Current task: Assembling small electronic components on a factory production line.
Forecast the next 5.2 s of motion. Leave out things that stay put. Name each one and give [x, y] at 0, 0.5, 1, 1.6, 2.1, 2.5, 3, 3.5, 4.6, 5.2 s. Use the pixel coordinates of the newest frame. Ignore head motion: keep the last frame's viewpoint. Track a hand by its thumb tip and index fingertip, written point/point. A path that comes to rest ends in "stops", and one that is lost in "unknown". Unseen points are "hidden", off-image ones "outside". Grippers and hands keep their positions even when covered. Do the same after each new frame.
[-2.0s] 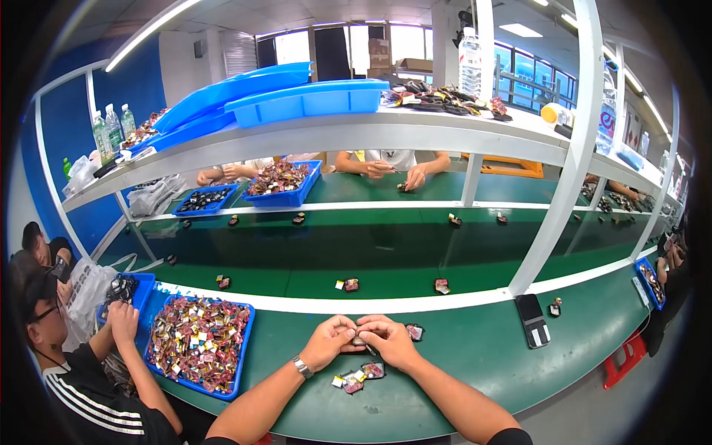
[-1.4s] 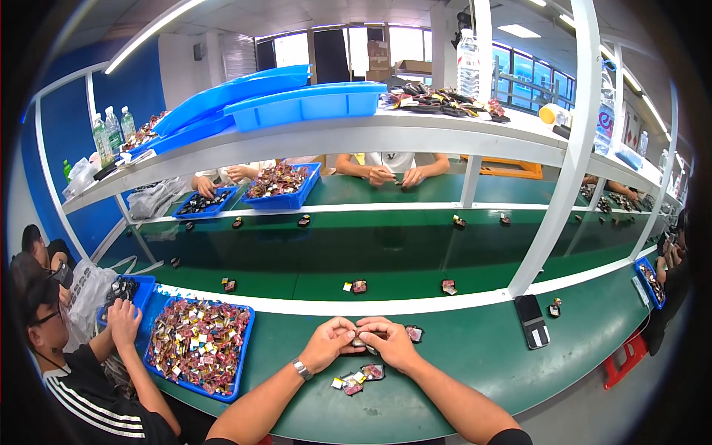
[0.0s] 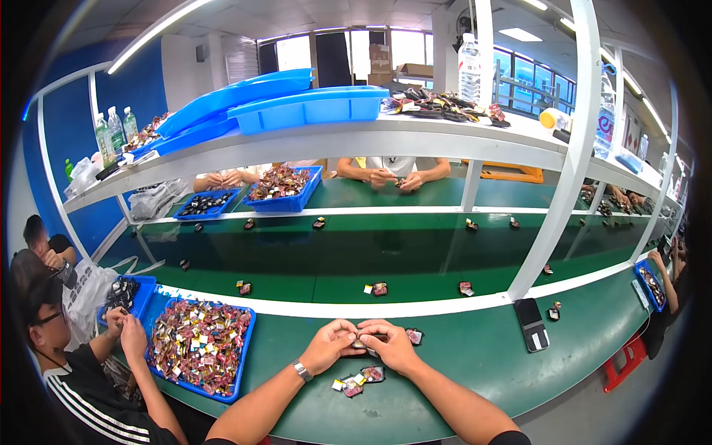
small black casing with red circuit board: [358, 339] [357, 340] [357, 340] [358, 335] [363, 332] [365, 330] [366, 330] [363, 331] [367, 319] [444, 295]
small black casing with red circuit board: [378, 289] [378, 289] [378, 289] [378, 289] [378, 289] [378, 289] [378, 289] [378, 289] [378, 289] [445, 285]
left hand: [353, 335]/[355, 333] [351, 334]/[355, 333] [348, 335]/[348, 336] [351, 335]/[356, 327] [351, 336]/[354, 328] [351, 336]/[354, 328] [351, 336]/[352, 327] [350, 333]/[353, 324] [346, 327]/[349, 316] [338, 328]/[343, 320]
right hand: [363, 338]/[359, 336] [362, 339]/[358, 335] [356, 341]/[353, 337] [362, 342]/[361, 337] [360, 344]/[357, 337] [359, 344]/[356, 337] [360, 342]/[356, 334] [363, 338]/[361, 331] [366, 330]/[368, 314] [453, 280]/[469, 268]

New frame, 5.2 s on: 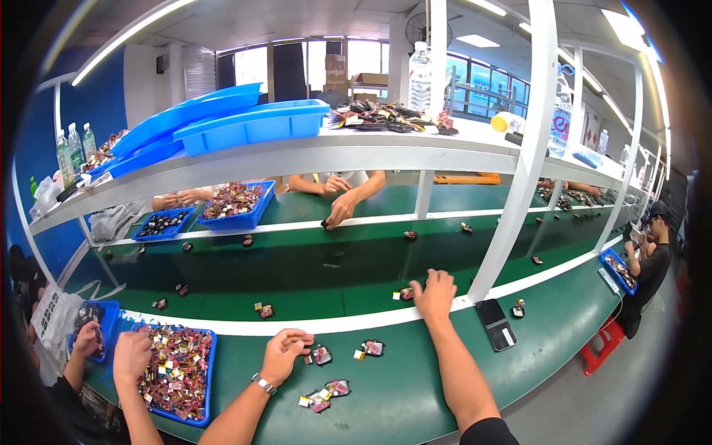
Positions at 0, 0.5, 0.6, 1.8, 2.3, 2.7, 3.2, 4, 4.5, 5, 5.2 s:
small black casing with red circuit board: [403, 307] [457, 283] stops
small black casing with red circuit board: [406, 294] [389, 311] [382, 335] [289, 350] [289, 352] [297, 352] [303, 355] [320, 350] [322, 347] [313, 346] [308, 347]
left hand: [302, 343]/[306, 335] [303, 337]/[306, 332] [295, 333]/[300, 331] [312, 344]/[318, 330] [319, 349]/[325, 333] [321, 353]/[328, 338] [321, 355]/[328, 343] [317, 352]/[321, 342] [312, 349]/[318, 340] stops
right hand: [415, 288]/[431, 274] [380, 316]/[388, 293] [350, 336]/[354, 309] [326, 347]/[319, 336] [335, 351]/[333, 344] [332, 353]/[329, 347] [329, 361]/[329, 356] [326, 357]/[321, 350] [324, 356]/[319, 350] [326, 351]/[324, 343] [326, 350]/[326, 343]

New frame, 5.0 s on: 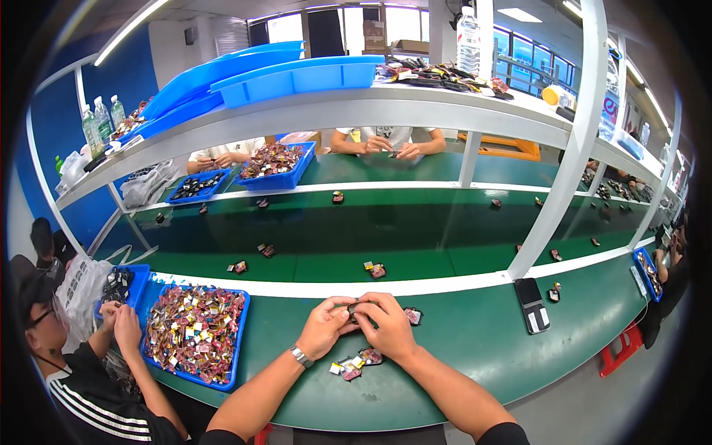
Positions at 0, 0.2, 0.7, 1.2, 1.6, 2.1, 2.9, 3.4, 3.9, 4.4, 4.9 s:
small black casing with red circuit board: [355, 311] [342, 313] [340, 314] [347, 314] [364, 310] [441, 260] [450, 268] stops
small black casing with red circuit board: [376, 269] [376, 269] [376, 269] [376, 269] [376, 269] [376, 269] [347, 310] [316, 330] [336, 326] [340, 327] [345, 326]
left hand: [346, 311]/[352, 301] [346, 311]/[353, 301] [348, 312]/[353, 302] [349, 312]/[351, 304] [350, 318]/[355, 304] [332, 303]/[334, 292] [334, 301]/[341, 297] [343, 308]/[354, 298] [348, 313]/[357, 304] [353, 322]/[361, 306] [349, 317]/[358, 307]

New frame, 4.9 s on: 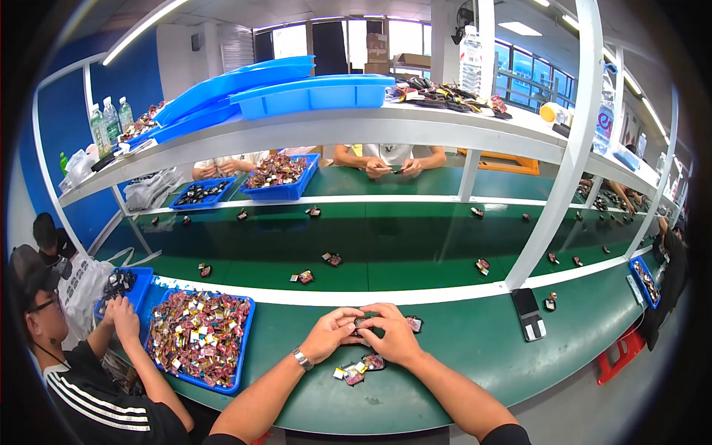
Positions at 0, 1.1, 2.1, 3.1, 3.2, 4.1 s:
small black casing with red circuit board: [360, 325] [368, 317] [367, 319] [362, 316] [371, 299] [474, 258]
small black casing with red circuit board: [333, 259] [333, 259] [333, 259] [333, 259] [333, 259] [368, 268]
left hand: [354, 324]/[362, 315] [352, 322]/[357, 312] [353, 320]/[358, 312] [355, 321]/[358, 314] [346, 314]/[348, 307] [341, 310]/[345, 304]
right hand: [364, 332]/[362, 327] [361, 330]/[357, 320] [363, 327]/[364, 319] [367, 320]/[367, 314] [383, 295]/[383, 292] [383, 279]/[389, 255]

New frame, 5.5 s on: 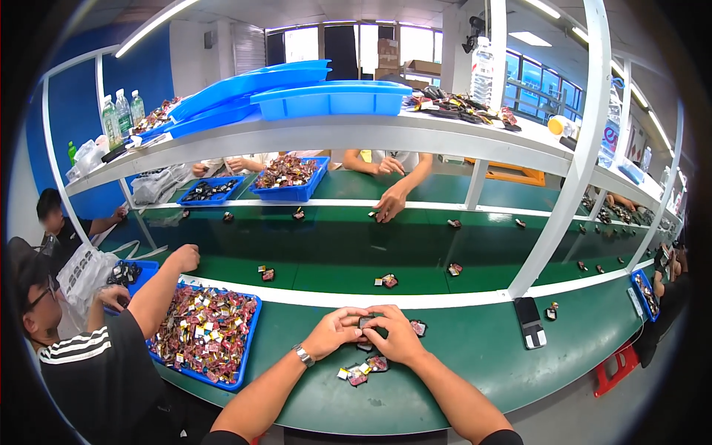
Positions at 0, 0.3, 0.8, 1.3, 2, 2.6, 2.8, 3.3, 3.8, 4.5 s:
small black casing with red circuit board: [366, 324] [371, 325] [377, 321] [377, 318] [379, 314] [376, 314] [374, 315] [375, 315] [378, 316] [398, 292]
left hand: [360, 331]/[366, 315] [358, 329]/[365, 317] [357, 324]/[364, 314] [355, 321]/[359, 314] [352, 321]/[356, 313] [356, 321]/[361, 311] [356, 321]/[362, 312] [355, 320]/[362, 312] [357, 320]/[361, 312] [354, 316]/[356, 304]
right hand: [368, 332]/[367, 329] [367, 336]/[366, 332] [365, 330]/[365, 324] [361, 329]/[358, 321] [363, 330]/[359, 321] [367, 326]/[369, 320] [367, 326]/[368, 320] [367, 326]/[367, 320] [367, 322]/[369, 314] [384, 292]/[388, 287]

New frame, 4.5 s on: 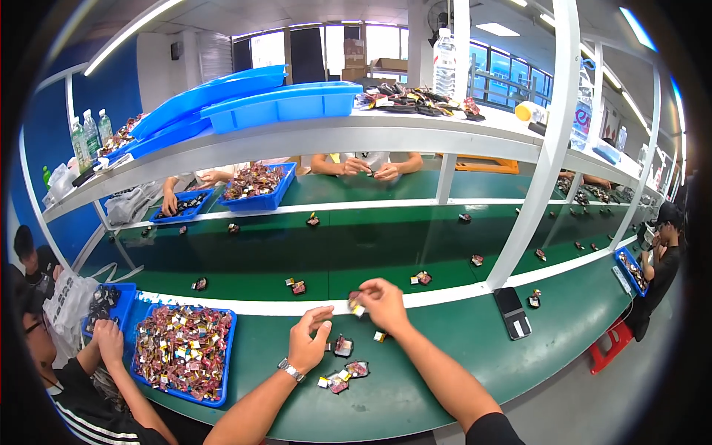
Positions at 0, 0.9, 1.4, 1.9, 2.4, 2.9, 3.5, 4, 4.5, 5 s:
small black casing with red circuit board: [357, 301] [379, 287] stops
small black casing with red circuit board: [422, 278] [428, 278] [342, 336] [338, 331] [342, 334] stops
left hand: [329, 324]/[330, 311] [328, 324]/[332, 317] [336, 330]/[348, 324] [335, 328]/[343, 317] [339, 331]/[346, 320] [339, 337]/[347, 321] [340, 336]/[346, 324] stops
right hand: [358, 297]/[362, 290] [427, 287]/[435, 267] [353, 343]/[343, 322] [349, 333]/[344, 323] [355, 342]/[351, 335] [349, 338]/[349, 334] [350, 343]/[348, 338] [347, 339]/[345, 334] stops

